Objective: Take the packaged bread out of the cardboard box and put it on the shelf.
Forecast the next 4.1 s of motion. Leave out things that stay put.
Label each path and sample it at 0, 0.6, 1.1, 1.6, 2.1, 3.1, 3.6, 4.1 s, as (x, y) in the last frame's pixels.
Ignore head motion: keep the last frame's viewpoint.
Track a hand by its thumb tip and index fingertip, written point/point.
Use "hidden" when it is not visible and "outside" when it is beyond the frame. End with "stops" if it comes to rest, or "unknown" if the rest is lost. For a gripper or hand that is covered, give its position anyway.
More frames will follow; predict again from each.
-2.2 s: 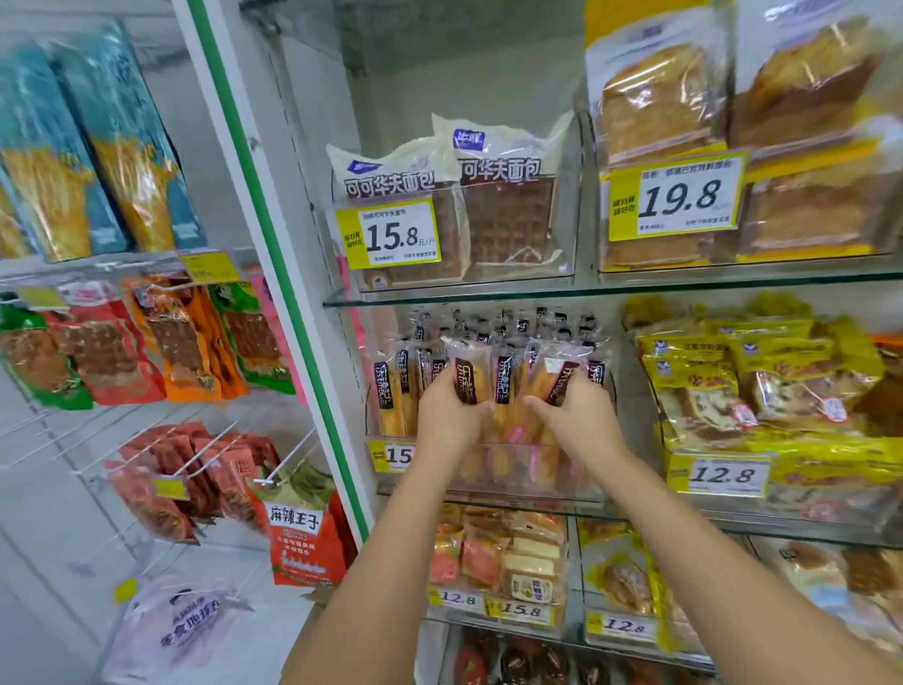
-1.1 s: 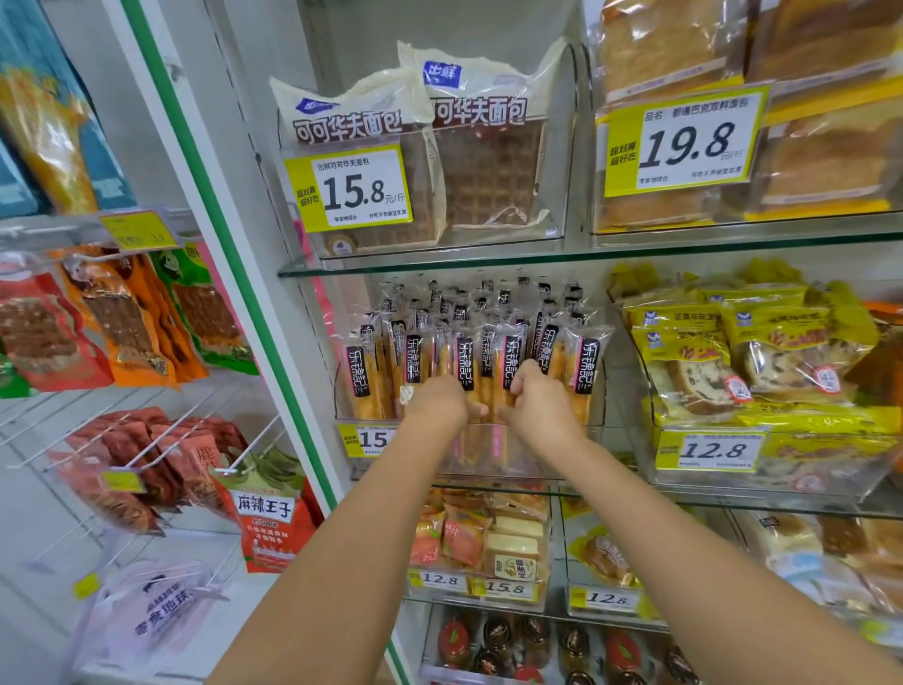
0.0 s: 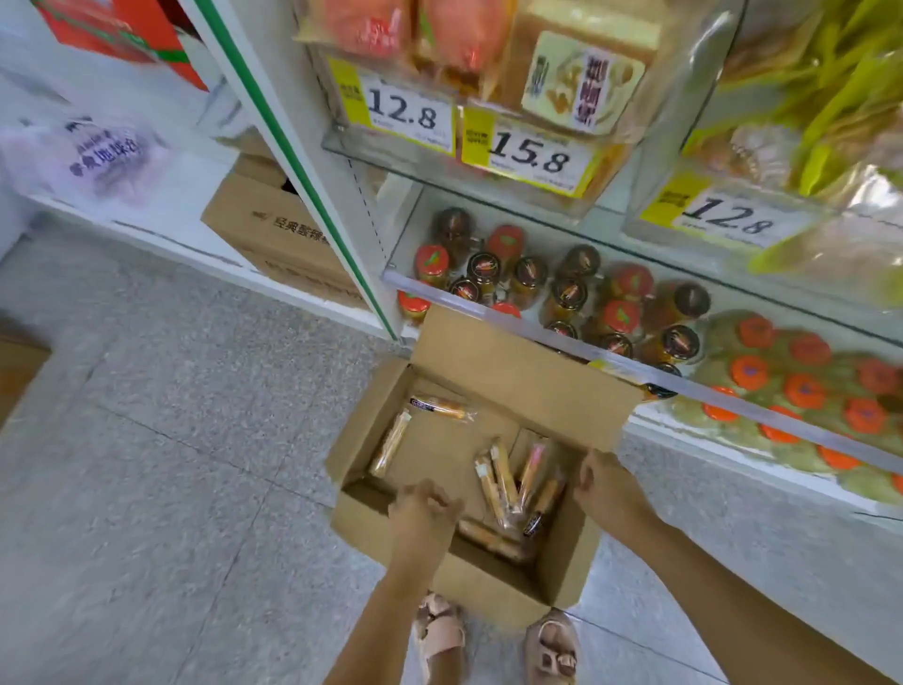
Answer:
wrapped bread stick with black label: (490, 490) (490, 490) (477, 483) (467, 479) outside hidden hidden hidden
wrapped bread stick with black label: (505, 477) (505, 477) (493, 481) (526, 438) (807, 528) hidden hidden hidden
left hand: (467, 501)/(452, 506) (489, 508)/(481, 504) (473, 472)/(491, 491) (487, 492)/(485, 466) (617, 508)/(569, 452) unknown
right hand: (579, 486)/(585, 483) (500, 487)/(514, 463) (491, 494)/(487, 484) (520, 458)/(526, 458) (806, 544)/(689, 467) unknown

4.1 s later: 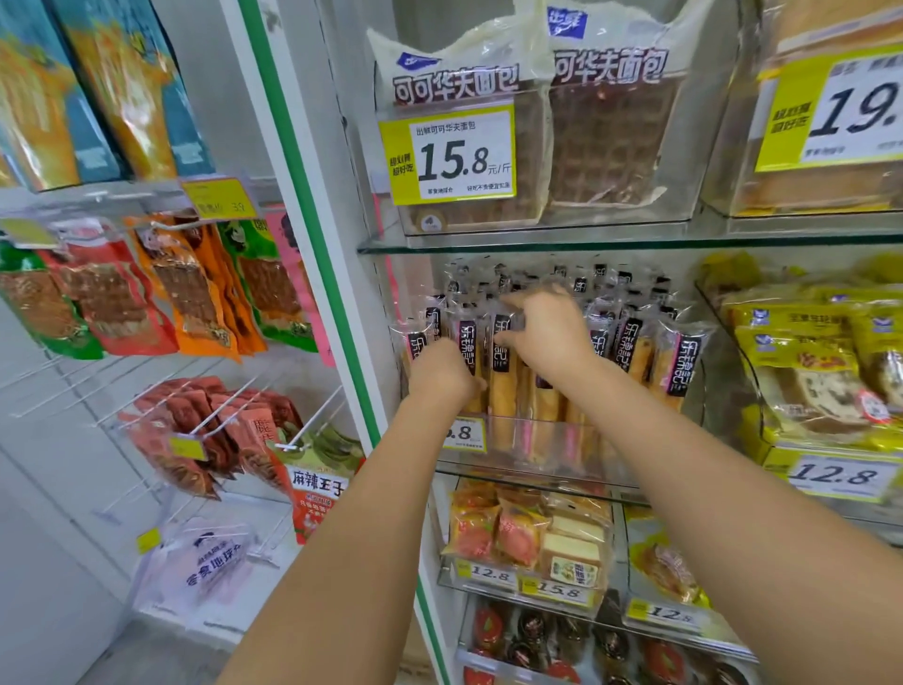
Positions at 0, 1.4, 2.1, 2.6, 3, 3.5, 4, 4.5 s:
wrapped bread stick with black label: (466, 370) hidden hidden hidden hidden hidden hidden (490, 404)
wrapped bread stick with black label: (502, 374) hidden hidden hidden hidden hidden hidden (527, 415)
wrapped bread stick with black label: outside outside outside outside outside outside outside (564, 660)
wrapped bread stick with black label: outside outside outside outside outside outside outside (695, 635)
left hand: (484, 380)/(454, 367) outside outside outside outside outside outside (528, 634)/(482, 576)
right hand: (494, 334)/(502, 292) outside outside outside outside outside outside (673, 654)/(695, 660)

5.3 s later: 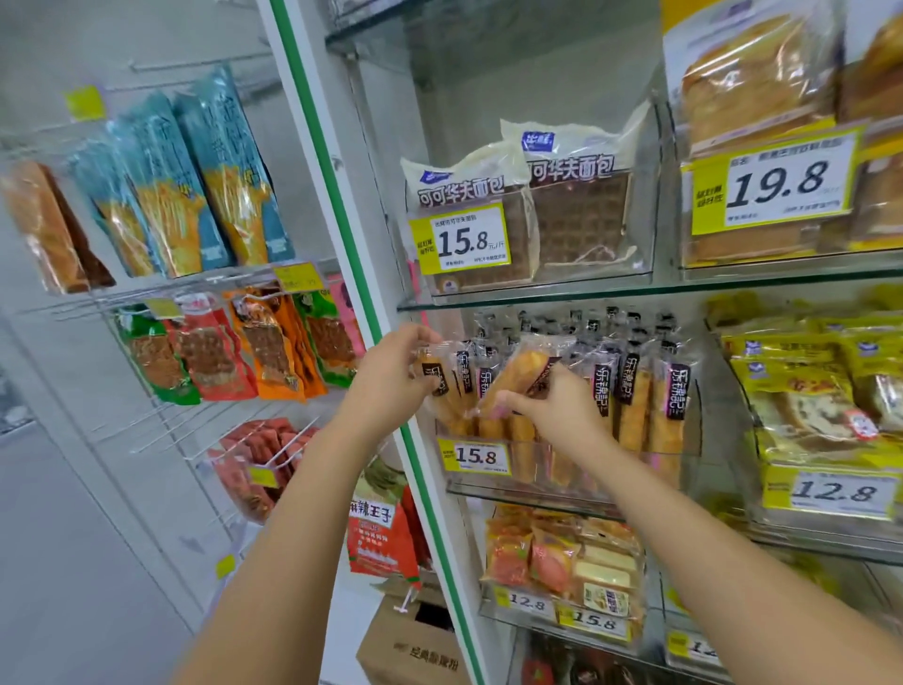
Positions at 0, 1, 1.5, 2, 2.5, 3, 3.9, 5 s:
wrapped bread stick with black label: (444, 391) (449, 389) (461, 388) (463, 395) (461, 403) (472, 407) hidden hidden
wrapped bread stick with black label: (519, 379) (495, 386) (498, 384) (495, 384) (486, 400) (494, 404) hidden hidden
left hand: (435, 375)/(438, 342) (444, 369)/(454, 345) (470, 383)/(467, 336) (472, 403)/(463, 342) (433, 411)/(444, 356) (453, 390)/(469, 347) outside outside
right hand: (492, 392)/(516, 395) (479, 410)/(502, 375) (486, 422)/(503, 400) (487, 416)/(509, 416) (486, 405)/(465, 342) (499, 418)/(485, 348) (539, 680)/outside outside

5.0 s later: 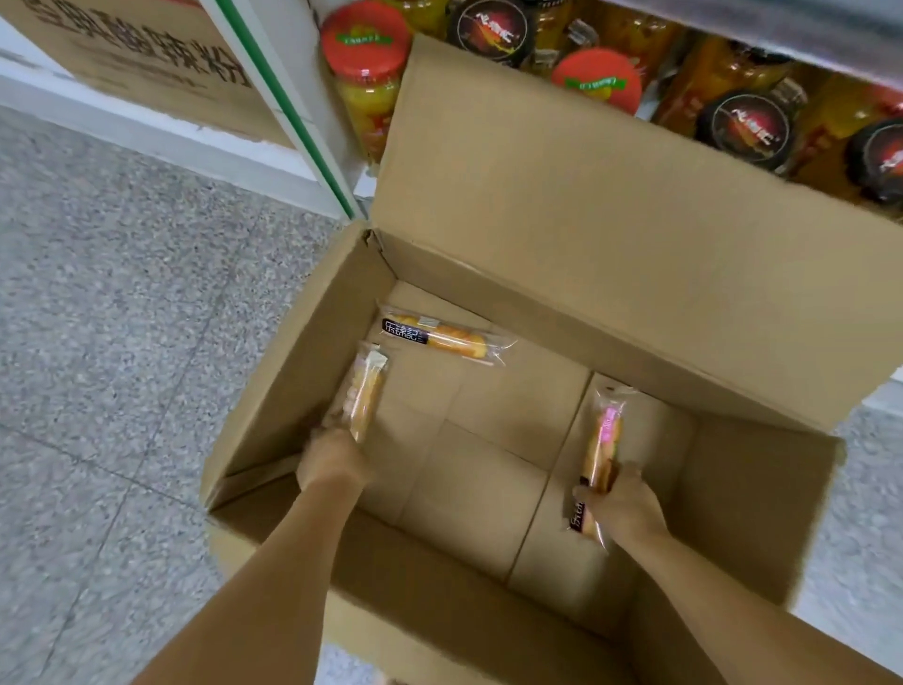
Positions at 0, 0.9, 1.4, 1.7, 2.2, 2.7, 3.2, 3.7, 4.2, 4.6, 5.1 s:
wrapped bread stick with black label: (360, 400) (349, 546) hidden hidden hidden hidden hidden hidden hidden hidden hidden

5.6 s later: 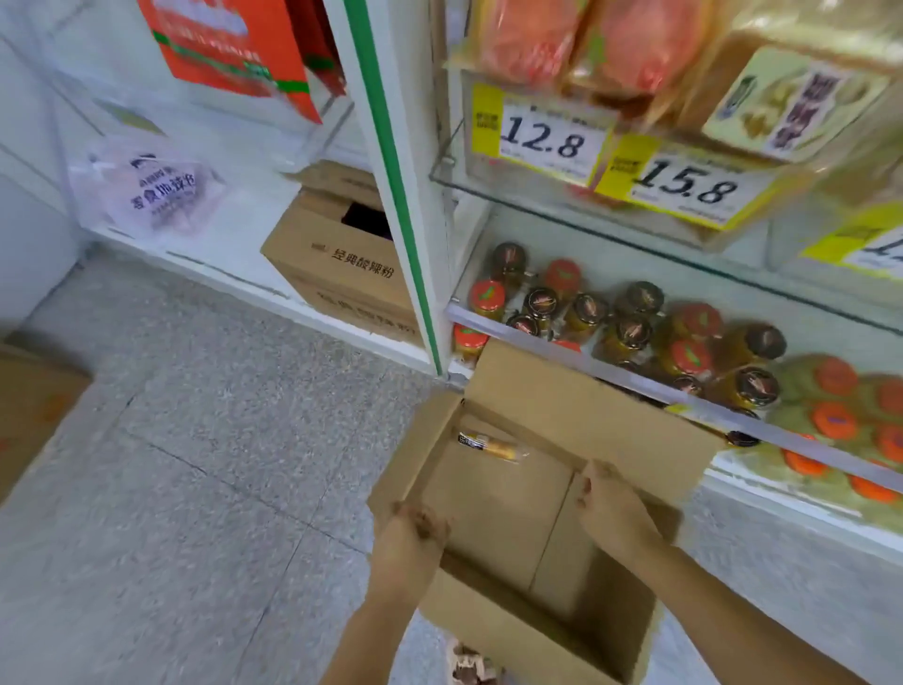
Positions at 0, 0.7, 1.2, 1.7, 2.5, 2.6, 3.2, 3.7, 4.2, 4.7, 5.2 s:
wrapped bread stick with black label: (490, 445) (484, 447) (491, 472) (479, 481) (614, 474) (700, 444) hidden hidden hidden hidden hidden
left hand: (445, 525)/(437, 532) (420, 515)/(416, 502) (420, 514)/(417, 507) (419, 517)/(421, 514) (643, 509)/(629, 482) (725, 510)/(700, 450) unknown
right hand: (579, 497)/(576, 492) (486, 470)/(488, 438) (496, 504)/(519, 491) (483, 506)/(490, 502) (732, 534)/(700, 460) outside/(870, 353) unknown

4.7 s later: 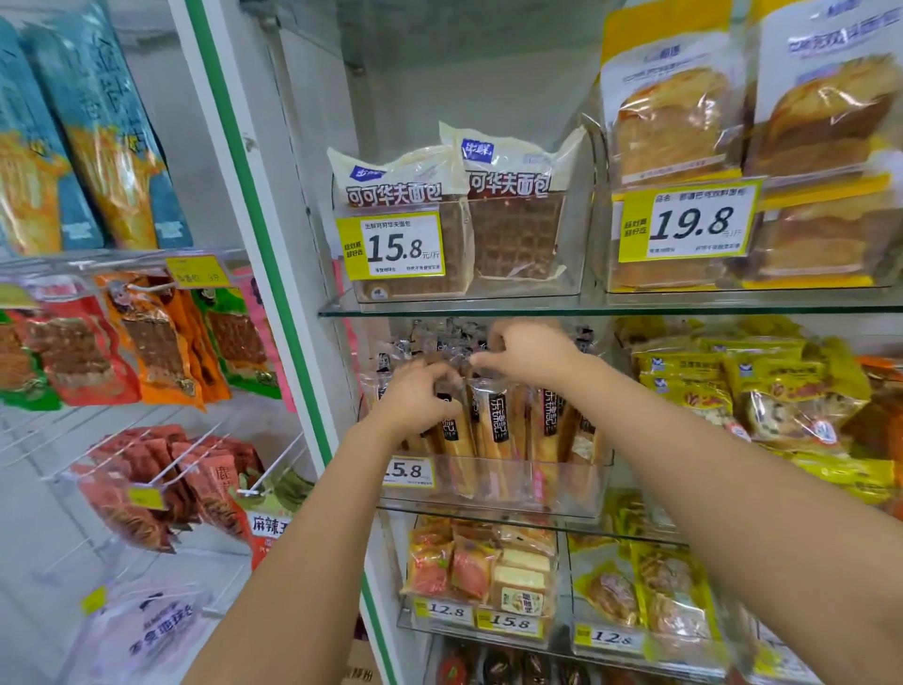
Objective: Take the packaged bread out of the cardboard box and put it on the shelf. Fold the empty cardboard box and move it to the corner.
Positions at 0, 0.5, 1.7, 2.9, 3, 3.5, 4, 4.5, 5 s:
left hand: (458, 406)/(459, 382) (493, 410)/(474, 389) (558, 396)/(545, 362) (477, 399)/(437, 356) (459, 421)/(415, 396) outside outside outside outside
right hand: (467, 355)/(499, 357) (497, 361)/(472, 360) (584, 382)/(576, 367) (582, 413)/(595, 404) (565, 447)/(579, 444) (648, 651)/outside outside outside outside

